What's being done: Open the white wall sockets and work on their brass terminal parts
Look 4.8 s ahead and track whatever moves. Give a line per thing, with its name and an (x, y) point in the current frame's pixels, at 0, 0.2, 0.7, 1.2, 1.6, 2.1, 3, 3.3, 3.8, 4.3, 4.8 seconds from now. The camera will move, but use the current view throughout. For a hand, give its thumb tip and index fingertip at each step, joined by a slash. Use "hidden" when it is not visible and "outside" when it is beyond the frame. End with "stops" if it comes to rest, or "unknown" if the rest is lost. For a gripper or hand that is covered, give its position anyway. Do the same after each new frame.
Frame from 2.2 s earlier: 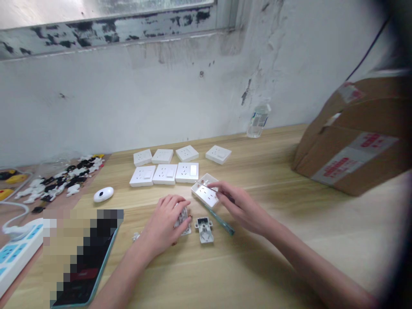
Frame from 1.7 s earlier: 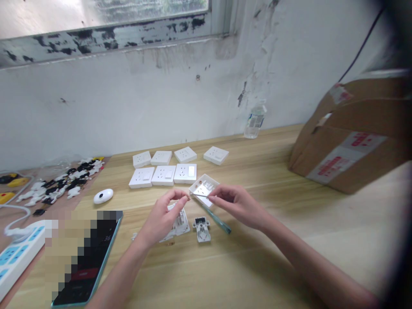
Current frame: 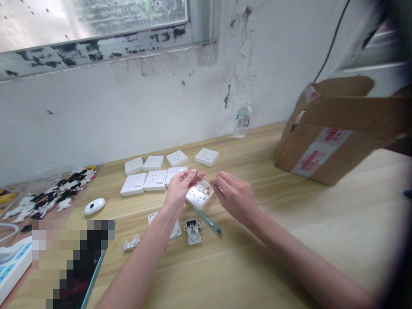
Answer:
red-handled small screwdriver: (211, 182) (208, 182) (218, 205) (212, 225) (218, 192) (208, 182) (209, 185) stops
left hand: (198, 170)/(200, 173) (197, 171)/(198, 172) (199, 176)/(200, 175) (197, 180)/(200, 178) stops
right hand: (214, 183)/(213, 187) (210, 184)/(211, 187) (209, 183)/(210, 193) (208, 232)/(211, 227) (225, 196)/(226, 202) (213, 184)/(209, 189) (210, 188)/(208, 191) (208, 187)/(211, 195) (209, 186)/(210, 195) (209, 187)/(210, 195) (210, 185)/(214, 196)

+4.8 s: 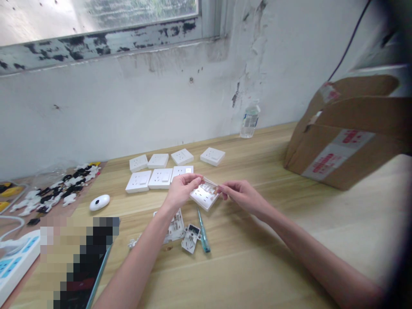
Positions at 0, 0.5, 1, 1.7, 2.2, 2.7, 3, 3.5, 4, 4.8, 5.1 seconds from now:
red-handled small screwdriver: (216, 186) (217, 186) (217, 186) (217, 187) (216, 187) (213, 193) (204, 203) (166, 258) (172, 259) (208, 184) hidden
socket base plate with brass terminals: (176, 227) (176, 227) (176, 227) (176, 227) (176, 227) (176, 227) (176, 227) (176, 227) (176, 227) (169, 207) (199, 182)
small white terminal block: (133, 243) (133, 243) (133, 243) (133, 243) (133, 243) (133, 243) (137, 241) (144, 224) hidden hidden hidden
left hand: (203, 178)/(205, 177) (203, 179)/(205, 178) (203, 179)/(205, 177) (203, 179)/(205, 176) (202, 180)/(203, 176) (158, 227)/(161, 212) (143, 243)/(144, 235) (149, 225)/(151, 221) (189, 197)/(195, 185) (168, 217)/(166, 203) (199, 193)/(191, 179)
right hand: (218, 186)/(221, 197) (217, 188)/(218, 194) (218, 188)/(217, 195) (217, 188)/(218, 196) (217, 190)/(217, 195) (215, 194)/(215, 200) (201, 207)/(203, 211) (178, 245)/(180, 250) (184, 238)/(186, 241) (197, 188)/(196, 185) (199, 185)/(199, 186)

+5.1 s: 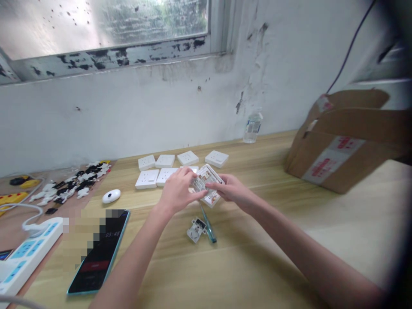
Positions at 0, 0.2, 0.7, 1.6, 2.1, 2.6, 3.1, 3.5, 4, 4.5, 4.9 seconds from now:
red-handled small screwdriver: hidden hidden hidden hidden (224, 181) (230, 183) (230, 176) (258, 182) (235, 192) (234, 203) (241, 193)
white socket cover shell: (210, 197) (210, 197) (210, 197) (210, 197) (210, 197) (210, 197) (210, 197) (218, 189) (223, 182) (233, 179) (233, 179)
socket base plate with brass terminals: (206, 179) (221, 164) (219, 173) (210, 180) (199, 171) (201, 174) (217, 179) (245, 186) (260, 182) stops
small grey and black socket module: (196, 230) (196, 230) (197, 215) (219, 190) (231, 176) stops
white wall socket cover with switch: (192, 170) (192, 170) (192, 170) (192, 170) (192, 170) (192, 170) (192, 170) (192, 170) (192, 180) (186, 194) (183, 197)
left hand: (206, 190)/(198, 177) (205, 201)/(197, 190) (196, 219)/(189, 219) (206, 183)/(203, 175) (197, 178)/(197, 171) (197, 180)/(198, 174) (203, 182)/(203, 179) (201, 194)/(205, 188) (194, 197)/(194, 182) (186, 205)/(188, 195) (188, 208)/(186, 194)
right hand: (206, 182)/(205, 184) (220, 173)/(219, 172) (222, 178)/(221, 177) (213, 182)/(211, 177) (224, 183)/(215, 179) (225, 184)/(219, 181) (224, 178)/(222, 181) (250, 179)/(256, 183) (236, 191)/(236, 188) (240, 200)/(232, 190) (219, 219)/(219, 220)

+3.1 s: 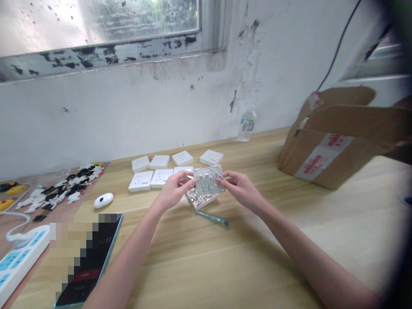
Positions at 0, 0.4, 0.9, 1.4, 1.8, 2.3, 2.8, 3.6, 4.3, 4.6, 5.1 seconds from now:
red-handled small screwdriver: (222, 176) (252, 180) (230, 192) (228, 202) (236, 192) stops
teal tester screwdriver: (213, 218) (213, 218) (213, 218) (213, 218) (204, 217) (198, 212) (191, 204) (190, 213) (200, 210) (200, 207) (194, 215)
white socket cover shell: (201, 198) (211, 190) (217, 181) (228, 178) stops
socket base plate with brass terminals: (209, 180) (239, 185) (254, 180) stops
white wall socket cover with switch: (183, 171) (183, 171) (185, 182) (178, 196) (175, 200) (171, 201) (176, 207) (171, 204) (170, 204) (170, 204) (170, 207)
left hand: (197, 182)/(196, 180) (195, 195)/(199, 188) (189, 198)/(188, 183) (181, 207)/(182, 196) (182, 209)/(180, 195) (177, 206)/(178, 196) (181, 211)/(182, 200) (177, 212)/(177, 199) (171, 205)/(174, 197) (171, 205)/(175, 197) (174, 212)/(176, 199)
right hand: (217, 178)/(216, 181) (243, 178)/(250, 181) (230, 190)/(230, 186) (234, 199)/(226, 189) (213, 219)/(213, 220) (210, 221)/(200, 211) (203, 217)/(194, 207) (197, 220)/(191, 215) (205, 214)/(197, 210) (206, 214)/(198, 210) (199, 221)/(194, 219)

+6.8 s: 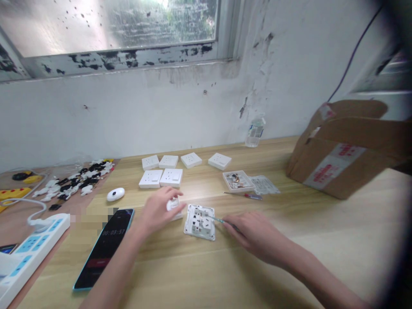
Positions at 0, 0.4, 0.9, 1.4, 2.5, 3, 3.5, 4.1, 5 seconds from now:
teal tester screwdriver: (221, 221) (226, 223) (220, 203) (206, 205) (218, 216) (214, 212) (218, 205) (221, 222) (210, 208)
white wall socket cover with switch: (174, 207) (162, 197) stops
white socket inner mechanism plate: (200, 221) (200, 215) (208, 206) (205, 211) (202, 215) (201, 218) (200, 216) stops
left hand: (184, 205)/(183, 198) (203, 227)/(209, 214) (206, 218)/(201, 191) (206, 245)/(205, 204) (206, 245)/(201, 206) (203, 243)/(203, 212) (201, 242)/(200, 206) (198, 238)/(202, 203) (205, 238)/(193, 212)
right hand: (226, 224)/(232, 232) (229, 225)/(230, 233) (215, 209)/(214, 209) (211, 209)/(207, 214) (206, 212)/(213, 218) (203, 207)/(209, 214) (206, 201)/(215, 211) (210, 214)/(217, 226) (200, 212)/(207, 214)

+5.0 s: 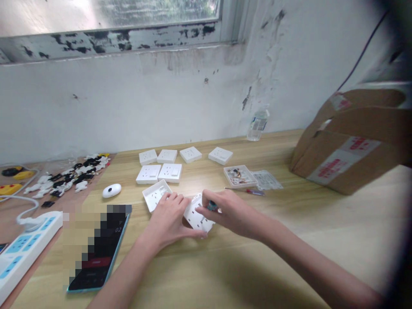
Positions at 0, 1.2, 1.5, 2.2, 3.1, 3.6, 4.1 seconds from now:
teal tester screwdriver: (211, 206) (228, 232) (219, 232) (219, 230) (201, 233) (203, 229) (216, 217)
left hand: (206, 236)/(193, 209) (201, 236)/(201, 199) (200, 235)/(203, 197) (196, 232)/(200, 194) (194, 230)/(196, 195) (194, 229)/(198, 194) (190, 228)/(194, 192)
right hand: (200, 210)/(208, 212) (240, 237)/(226, 234) (233, 242)/(222, 238) (227, 234)/(216, 235) (221, 251)/(204, 236) (216, 235)/(213, 242) (224, 221)/(212, 218)

